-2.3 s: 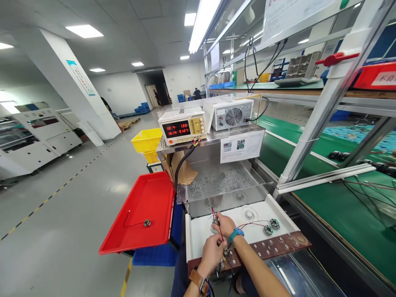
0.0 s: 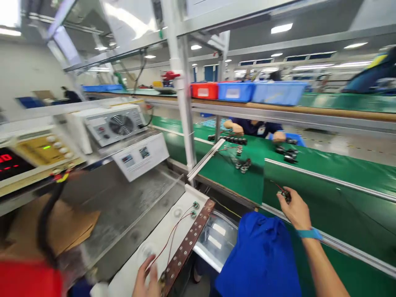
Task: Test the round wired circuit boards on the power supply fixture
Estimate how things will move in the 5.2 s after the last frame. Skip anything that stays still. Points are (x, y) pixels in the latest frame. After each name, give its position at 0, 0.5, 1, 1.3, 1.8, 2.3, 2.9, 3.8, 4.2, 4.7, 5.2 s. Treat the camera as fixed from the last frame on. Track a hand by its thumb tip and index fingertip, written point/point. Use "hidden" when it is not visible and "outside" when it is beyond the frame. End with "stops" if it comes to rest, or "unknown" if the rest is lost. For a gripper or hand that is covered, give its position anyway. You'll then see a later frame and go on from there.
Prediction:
round green circuit board with red and black wires: (286, 196) (151, 249) (137, 262) (140, 262) (144, 256) (144, 257) (145, 256) (144, 258) stops
left hand: (156, 259)/(156, 255) outside/(146, 296) outside outside (156, 265)/(156, 272) (158, 269)/(159, 272) (159, 269)/(160, 274) (157, 268)/(158, 274) (159, 269)/(159, 275) (157, 274)/(160, 275) (156, 276)/(160, 276)
right hand: (279, 194)/(282, 188) (147, 258)/(145, 250) (136, 265)/(144, 251) (144, 267)/(144, 254) (147, 261)/(146, 253) (148, 261)/(145, 253) (147, 263)/(145, 253) (147, 263)/(146, 252) (147, 263)/(145, 253) (147, 263)/(146, 255) (148, 263)/(145, 257)

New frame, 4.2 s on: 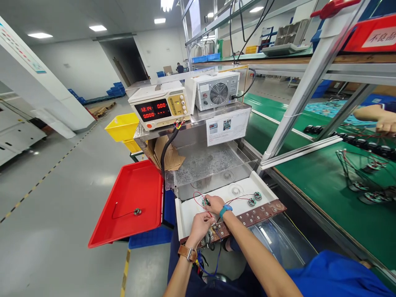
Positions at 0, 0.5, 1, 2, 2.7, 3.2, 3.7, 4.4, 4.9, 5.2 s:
round green circuit board with red and black wires: (205, 202) (206, 203) (205, 203) (318, 175) (358, 195) stops
round green circuit board with red and black wires: hidden hidden hidden outside outside (382, 234) (207, 200) stops
right hand: (205, 206)/(205, 199) (205, 207)/(205, 201) (206, 207)/(205, 202) (307, 172)/(311, 175) outside (372, 237)/(362, 218) (207, 201)/(204, 197) (204, 205)/(204, 201) stops

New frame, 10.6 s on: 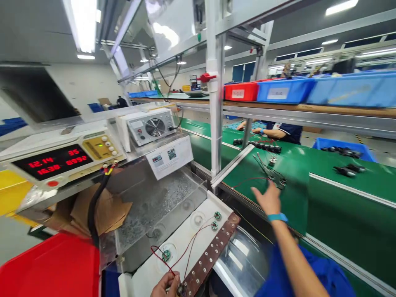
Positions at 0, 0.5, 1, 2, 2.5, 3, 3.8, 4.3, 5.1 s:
round green circuit board with red and black wires: hidden hidden (162, 260) (161, 260) (165, 257) (164, 258) (163, 257) (164, 259) (205, 204)

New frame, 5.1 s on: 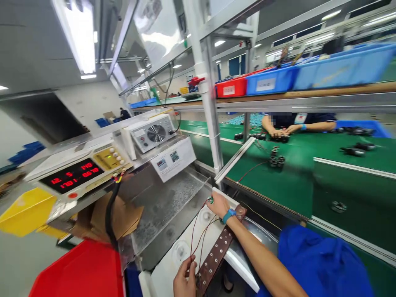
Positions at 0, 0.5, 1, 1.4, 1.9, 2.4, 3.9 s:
round green circuit board with red and black wires: (211, 200) (288, 164) hidden hidden hidden hidden hidden
round green circuit board with red and black wires: (338, 206) (338, 206) (354, 199) (206, 250) (173, 258) (172, 261) (174, 256)
left hand: (197, 257)/(196, 253) (229, 234)/(227, 230) unknown
right hand: (209, 201)/(212, 198) (290, 169)/(296, 164) (333, 192)/(340, 193) (207, 250)/(200, 240) (175, 261)/(177, 252) stops

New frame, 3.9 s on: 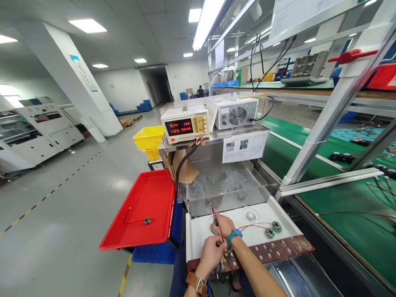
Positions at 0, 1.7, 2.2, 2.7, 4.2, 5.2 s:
round green circuit board with red and black wires: hidden hidden outside outside (217, 223) (217, 223)

